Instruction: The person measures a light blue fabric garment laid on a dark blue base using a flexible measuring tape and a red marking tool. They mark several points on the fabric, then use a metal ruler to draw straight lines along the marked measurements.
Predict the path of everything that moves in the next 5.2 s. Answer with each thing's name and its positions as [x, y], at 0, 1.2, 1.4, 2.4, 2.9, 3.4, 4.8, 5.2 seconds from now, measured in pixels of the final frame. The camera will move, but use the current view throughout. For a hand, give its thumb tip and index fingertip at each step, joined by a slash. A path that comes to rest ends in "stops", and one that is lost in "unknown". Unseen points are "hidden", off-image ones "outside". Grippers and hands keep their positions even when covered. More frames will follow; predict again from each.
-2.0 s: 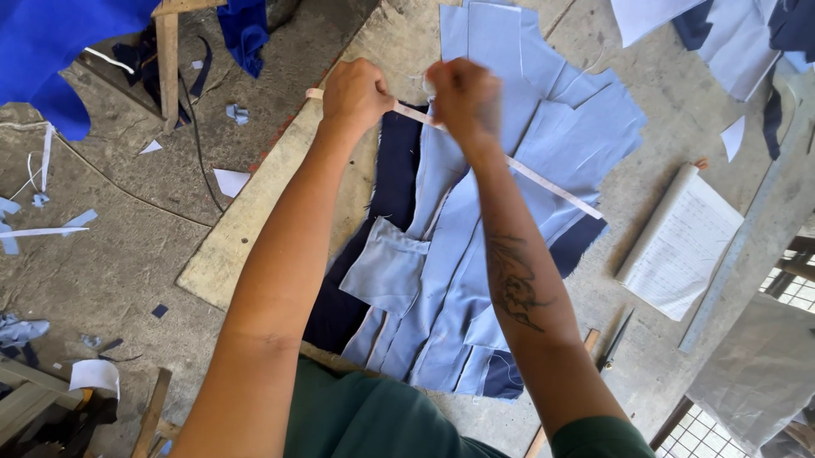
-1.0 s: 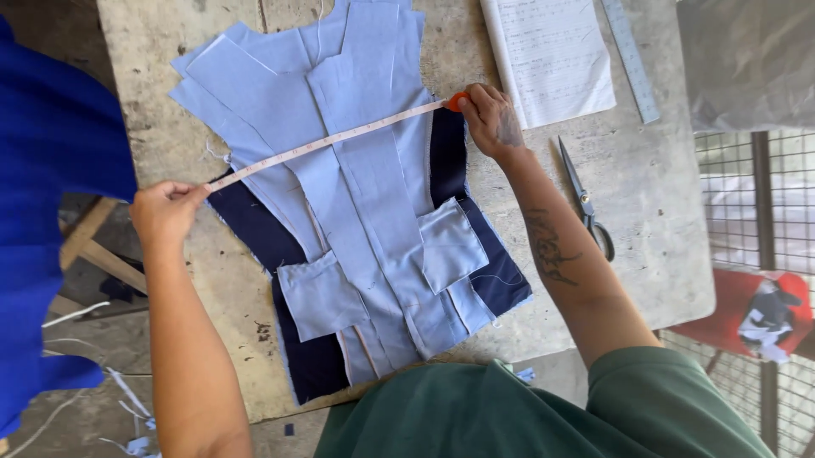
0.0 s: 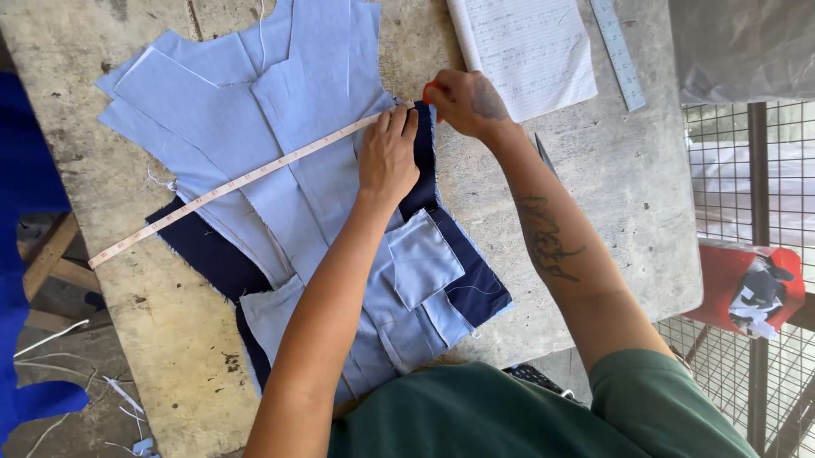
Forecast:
pale pink measuring tape: [255, 174] [253, 172] [254, 177] [237, 178] [171, 219] outside [171, 388] [171, 388]
red tailor's chalk: [433, 90] [425, 98] [440, 52] [586, 213] [585, 212] hidden hidden hidden
left hand: [401, 148]/[414, 112] [406, 142]/[421, 113] [402, 142]/[418, 113] [387, 100]/[393, 100] [94, 164]/[96, 161] outside [242, 315]/[235, 314] [242, 317]/[234, 317]
right hand: [433, 88]/[434, 104] [417, 97]/[427, 113] [444, 16]/[439, 39] [590, 216]/[586, 216] [590, 215]/[583, 213] [542, 273]/[538, 259] [439, 210]/[444, 205] [434, 208]/[440, 203]

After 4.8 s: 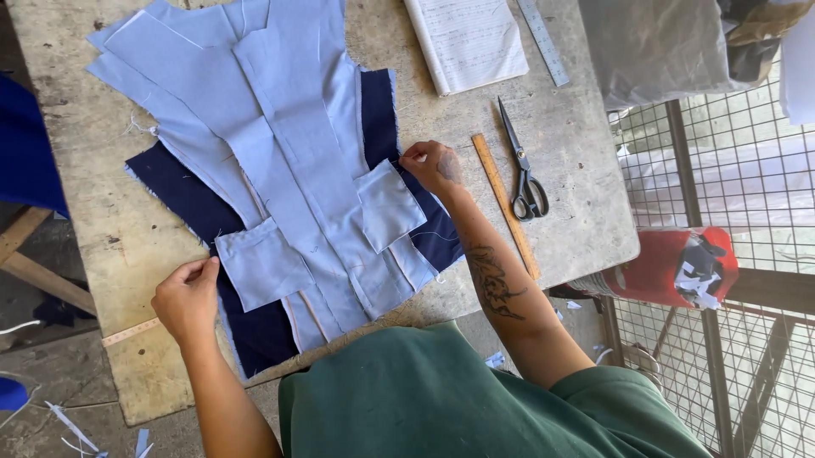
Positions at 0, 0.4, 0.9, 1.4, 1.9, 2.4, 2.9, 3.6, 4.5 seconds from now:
pale pink measuring tape: [140, 328] [140, 328] [140, 328] [140, 328] [170, 315] [238, 308] [271, 296] [252, 235] [251, 227]
left hand: [214, 259]/[206, 261] [214, 262]/[206, 263] [211, 260]/[203, 261] [212, 258]/[204, 262] [219, 283]/[208, 274] [343, 262]/[334, 241] [304, 274]/[307, 272] [202, 259]/[211, 251] [206, 249]/[207, 244]
right hand: [400, 160]/[404, 158] [396, 161]/[401, 159] [397, 159]/[400, 158] [398, 160]/[402, 157] [381, 223]/[375, 223] [323, 284]/[335, 303] [384, 211]/[378, 215] [386, 176]/[383, 170] [379, 166]/[376, 164]

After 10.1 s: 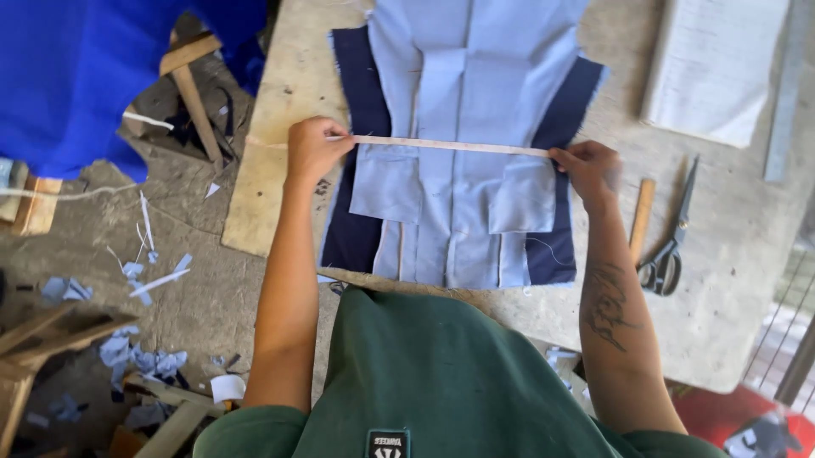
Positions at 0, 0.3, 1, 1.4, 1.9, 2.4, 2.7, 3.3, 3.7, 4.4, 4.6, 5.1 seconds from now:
right hand: [549, 152]/[564, 156] [549, 147]/[563, 155] [552, 149]/[567, 152] [569, 150]/[569, 152] [581, 163]/[575, 155] [567, 163]/[551, 147] [570, 162]/[552, 147] [572, 161]/[553, 146] [571, 158]/[553, 145] [559, 134]/[560, 136] [550, 139]/[555, 139] [559, 146]/[559, 146]

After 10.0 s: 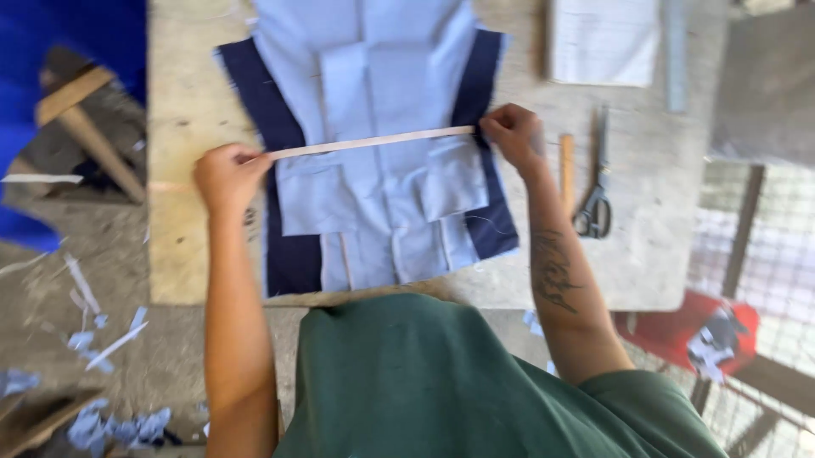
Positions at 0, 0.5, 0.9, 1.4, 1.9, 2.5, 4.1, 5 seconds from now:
pale pink measuring tape: [313, 149] [313, 147] [312, 148] [314, 149] [297, 146] [271, 139] [90, 231] [314, 279]
red tailor's chalk: hidden [488, 130] [481, 127] [490, 84] [276, 159] [264, 164] hidden hidden
left hand: [269, 155]/[259, 155] [268, 153]/[259, 160] [270, 153]/[260, 160] [272, 155]/[259, 157] [258, 153]/[255, 156] [263, 167]/[257, 150] [57, 282]/[81, 274] [295, 276]/[302, 272]
right hand: [482, 119]/[487, 119] [485, 134]/[491, 138] [484, 131]/[490, 142] [493, 93]/[489, 99] [278, 162]/[285, 178] [264, 163]/[283, 184] [540, 218]/[534, 209] [478, 255]/[482, 266]

